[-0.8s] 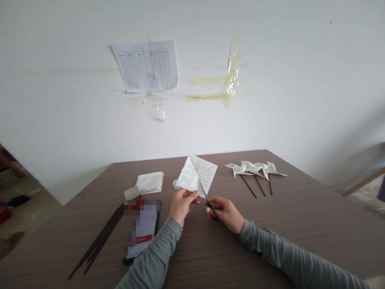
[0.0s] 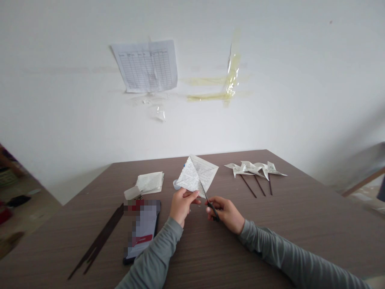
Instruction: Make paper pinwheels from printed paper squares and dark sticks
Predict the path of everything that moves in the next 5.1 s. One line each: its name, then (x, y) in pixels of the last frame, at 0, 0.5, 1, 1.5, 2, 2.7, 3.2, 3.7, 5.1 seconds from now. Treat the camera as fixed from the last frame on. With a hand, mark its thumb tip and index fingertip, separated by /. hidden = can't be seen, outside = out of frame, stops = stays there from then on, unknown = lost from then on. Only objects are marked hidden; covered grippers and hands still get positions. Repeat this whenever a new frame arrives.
printed paper square: (197, 175) (197, 181) (202, 196) (207, 197) stops
black-handled scissors: (208, 201) (211, 201) (219, 198) (215, 189) (212, 198) (211, 200) (206, 198) (203, 202) (168, 189)
left hand: (203, 191)/(196, 194) (200, 196)/(195, 195) (199, 208)/(193, 203) (198, 207)/(200, 201) (202, 208)/(202, 203) (204, 209)/(206, 204) (205, 212)/(208, 211) (198, 213)/(204, 216) (161, 196)/(164, 197)
right hand: (199, 211)/(204, 208) (203, 209)/(207, 206) (210, 197)/(212, 194) (217, 199)/(211, 189) (213, 203)/(213, 204) (226, 204)/(220, 207) (217, 204)/(213, 205) (213, 198)/(211, 196) (214, 206)/(209, 206)

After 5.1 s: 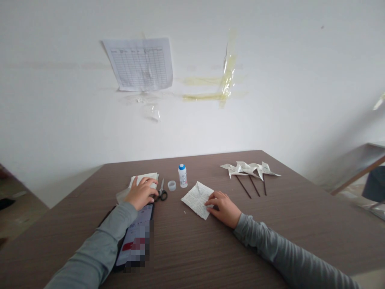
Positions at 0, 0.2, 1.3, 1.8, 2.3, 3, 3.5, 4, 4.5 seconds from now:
printed paper square: (200, 199) (199, 200) (194, 206) (192, 207) (192, 207) (192, 207) (195, 207) (199, 208) (199, 208)
glue bottle with blue top: (183, 176) (183, 176) (183, 176) (183, 176) (183, 176) (202, 173) (212, 176) (201, 191) (200, 191)
left hand: (154, 199)/(157, 200) (164, 199)/(170, 195) (185, 214)/(187, 202) (179, 214)/(180, 202) (175, 215)/(177, 202) (178, 215)/(179, 204) (181, 216)/(186, 207) (186, 216)/(190, 208) (183, 214)/(186, 204)
right hand: (208, 208)/(202, 209) (206, 209)/(200, 210) (204, 211)/(196, 203) (201, 191)/(189, 185) (195, 187)/(177, 182) (208, 180)/(194, 175) (204, 180)/(206, 177) (194, 192)/(202, 194) (195, 194)/(202, 196)

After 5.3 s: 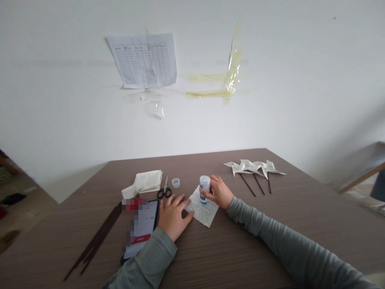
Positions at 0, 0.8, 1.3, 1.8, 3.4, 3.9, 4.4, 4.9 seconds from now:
glue bottle with blue top: (205, 189) (210, 179) (210, 174) (214, 175) (207, 175) (199, 174) (192, 173) (185, 172)
left hand: (188, 211)/(190, 201) (187, 211)/(190, 201) (187, 212)/(190, 201) (186, 211)/(189, 201) (183, 210)/(187, 202) (178, 210)/(182, 201) stops
right hand: (199, 192)/(205, 193) (204, 183)/(204, 174) (215, 186)/(204, 171) (211, 181)/(208, 178) (203, 180)/(206, 175) unknown

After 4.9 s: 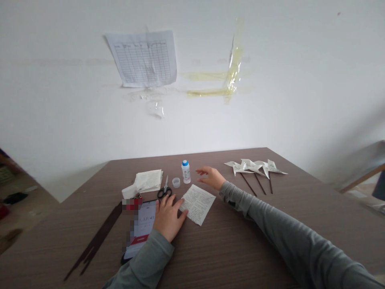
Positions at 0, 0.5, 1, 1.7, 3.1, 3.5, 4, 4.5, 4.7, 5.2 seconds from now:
left hand: (181, 210)/(183, 200) (185, 208)/(187, 199) (184, 208)/(187, 199) (190, 207)/(193, 201) (190, 208)/(199, 200) stops
right hand: (196, 182)/(193, 175) (205, 218)/(203, 209) (209, 209)/(200, 207) (204, 202)/(199, 203) (204, 202)/(201, 206) (204, 205)/(200, 203) stops

